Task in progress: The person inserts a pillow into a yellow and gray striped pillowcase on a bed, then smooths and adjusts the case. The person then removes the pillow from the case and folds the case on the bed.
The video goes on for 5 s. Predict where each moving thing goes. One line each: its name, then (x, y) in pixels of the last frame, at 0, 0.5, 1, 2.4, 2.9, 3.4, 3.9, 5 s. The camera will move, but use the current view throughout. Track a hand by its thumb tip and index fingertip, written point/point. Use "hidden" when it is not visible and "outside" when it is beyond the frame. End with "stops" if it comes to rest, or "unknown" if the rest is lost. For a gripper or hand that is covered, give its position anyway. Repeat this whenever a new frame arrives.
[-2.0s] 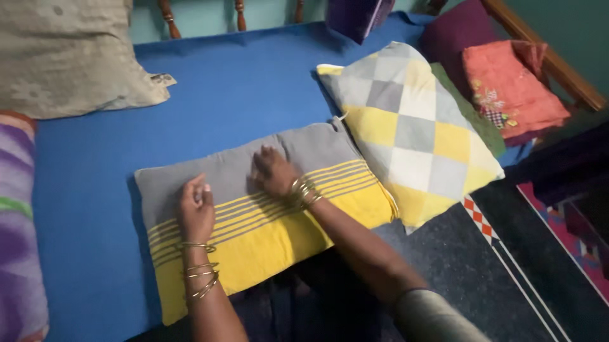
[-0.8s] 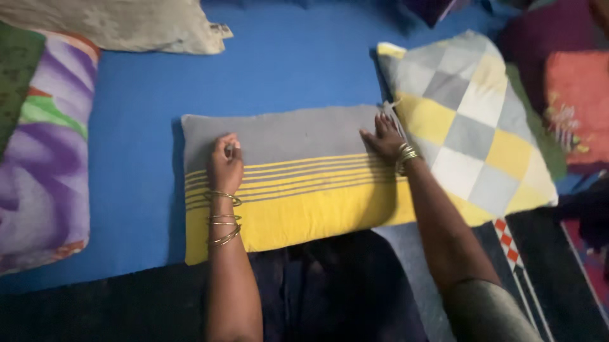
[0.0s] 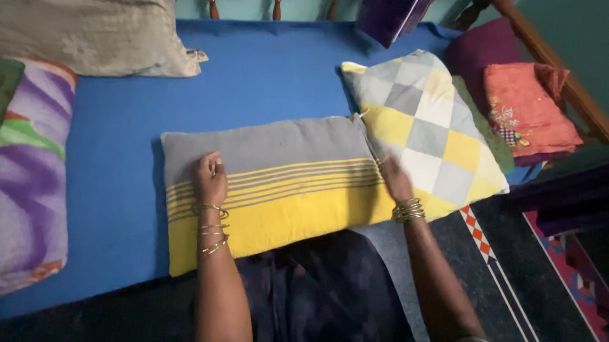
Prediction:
left hand: (219, 159)/(219, 155) (220, 159)/(220, 152) (310, 187)/(291, 161) (324, 152)/(311, 128) (346, 150)/(342, 125) (270, 110)/(245, 80) (197, 123)/(160, 95) (208, 160)/(180, 145)
right hand: (386, 156)/(397, 144) (345, 176)/(359, 156) stops

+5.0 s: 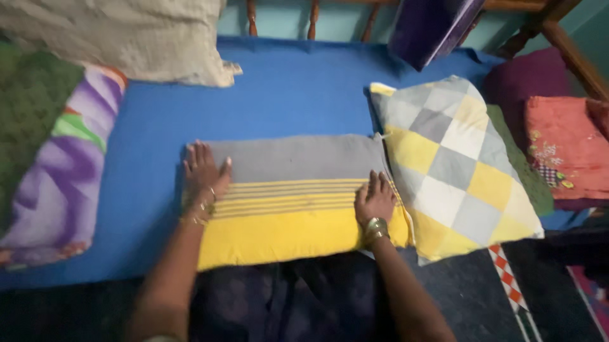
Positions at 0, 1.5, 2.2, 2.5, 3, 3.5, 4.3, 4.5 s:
gray and yellow striped pillow: (293, 197) (293, 197) (293, 198) (279, 194) (281, 205) (281, 201) (279, 202) (289, 198)
left hand: (229, 163)/(205, 148) (280, 160)/(268, 146) (219, 199)/(201, 209) (209, 196)/(202, 190) (186, 196)/(177, 193) (190, 195)/(186, 193) (171, 195)/(177, 201) (176, 193)/(177, 198)
right hand: (364, 185)/(373, 170) (360, 183)/(374, 167) (287, 208)/(302, 183) (311, 141)/(333, 112) (303, 146)/(323, 122) (330, 182)/(344, 164) (272, 107)/(293, 81) (191, 209)/(205, 170)

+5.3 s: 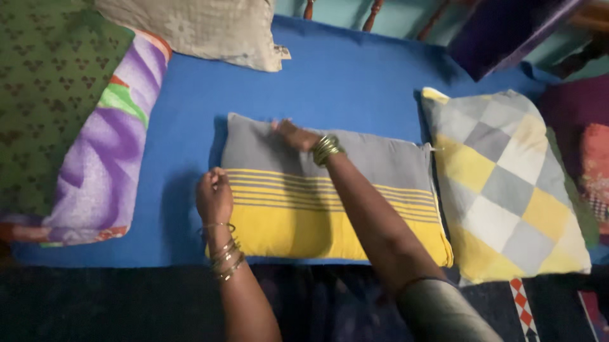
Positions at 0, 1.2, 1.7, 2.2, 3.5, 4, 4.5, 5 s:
gray and yellow striped pillow: (328, 193) (331, 191) (325, 191) (324, 175) (362, 41) (349, 1) outside outside
left hand: (224, 170)/(222, 173) (233, 164)/(224, 167) (286, 187)/(257, 164) (268, 138)/(220, 127) (248, 52)/(251, 43) outside outside outside
right hand: (273, 128)/(266, 117) (301, 191)/(320, 163) (345, 202)/(364, 177) (404, 161)/(424, 154) (469, 65)/(453, 66) (436, 19)/(432, 19) (438, 18)/(429, 20) (441, 22)/(439, 20)

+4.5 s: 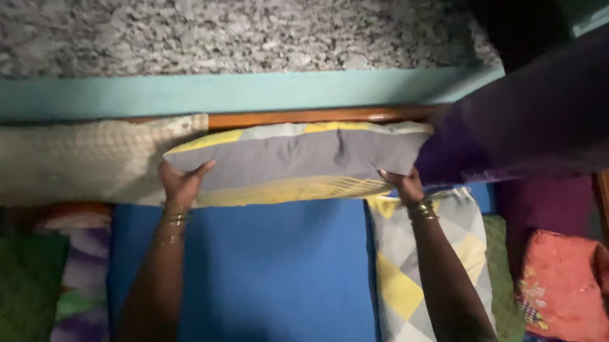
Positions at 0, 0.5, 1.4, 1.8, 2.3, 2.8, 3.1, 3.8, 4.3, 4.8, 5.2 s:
gray and yellow striped pillow: (300, 164) (301, 158) (301, 183) stops
checkered and striped pillowcase: (423, 266) (423, 266) (423, 266) (423, 266) (434, 301) outside outside (322, 273) outside outside outside
left hand: (214, 161)/(198, 147) (206, 152)/(196, 145) (255, 219)/(220, 214) (325, 321)/(316, 309) (339, 291)/(339, 281) (301, 296)/(313, 296) outside outside outside outside outside
right hand: (390, 170)/(383, 166) (396, 162)/(396, 157) (361, 276)/(372, 260) outside outside outside outside outside outside outside outside

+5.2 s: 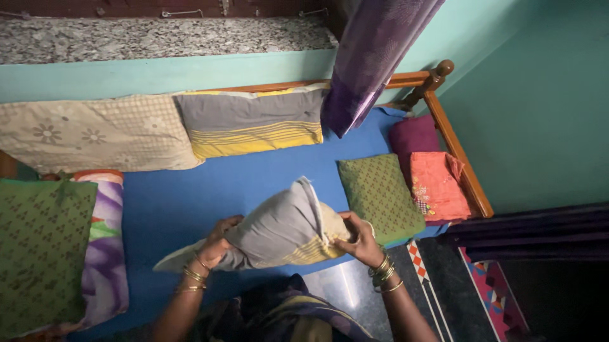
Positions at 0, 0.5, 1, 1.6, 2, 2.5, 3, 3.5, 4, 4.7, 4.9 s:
checkered and striped pillowcase: (278, 231) (269, 247) (270, 247) (264, 220) (255, 211) (266, 260) (304, 203) (299, 216) (301, 221) (304, 229) (285, 266)
plain beige inner pillow: (333, 224) (279, 225) (276, 229) (270, 243) (262, 233) (288, 230) (273, 191) (285, 185) (310, 222) (263, 193) (257, 180)
left hand: (234, 244)/(247, 229) (257, 207)/(238, 191) (232, 205)/(227, 211) (233, 235)/(220, 232) (287, 241)/(289, 222) (294, 241)/(283, 217) (275, 183)/(274, 178) (283, 178)/(286, 170) (312, 236)/(309, 207) (232, 168)/(237, 158) (235, 164)/(235, 152)
right hand: (331, 242)/(333, 217) (283, 246)/(290, 225) (294, 246)/(296, 231) (312, 242)/(306, 231) (305, 237)/(301, 227) (314, 249)/(317, 223) (294, 246)/(298, 225) (291, 257)/(288, 255) (322, 179)/(317, 168) (315, 207)/(312, 196) (301, 259)/(291, 235)

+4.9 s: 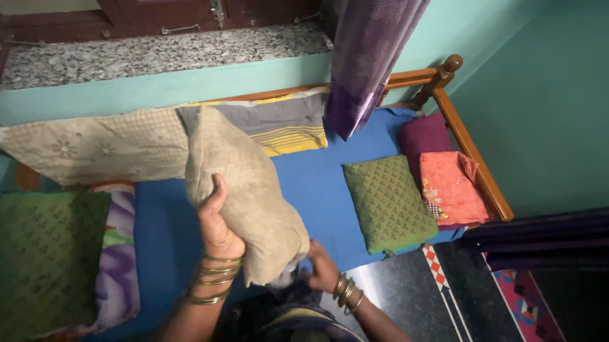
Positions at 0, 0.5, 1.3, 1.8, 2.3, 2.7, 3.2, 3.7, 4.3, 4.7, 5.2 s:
checkered and striped pillowcase: (290, 277) (308, 240) (328, 195) (314, 204) (291, 238) (389, 224) (443, 257) (377, 319) (427, 301) outside (366, 331)
plain beige inner pillow: (245, 195) (260, 192) (249, 212) (212, 232) (231, 238) (261, 238) (263, 197) stops
left hand: (221, 180)/(224, 169) (239, 177)/(245, 163) (196, 242)/(195, 238) (149, 264)/(154, 257) (266, 245)/(260, 230) (235, 247)/(233, 245) (300, 194)/(296, 179) (409, 310)/(420, 310) (462, 260)/(471, 259) (354, 341)/(372, 334) (371, 284)/(371, 280)
right hand: (303, 271)/(292, 247) (280, 275)/(275, 257) (337, 181)/(321, 181) (343, 176)/(336, 182) (299, 214)/(296, 217) (466, 213)/(456, 223) (457, 257)/(453, 252) (423, 301)/(429, 298) outside outside outside

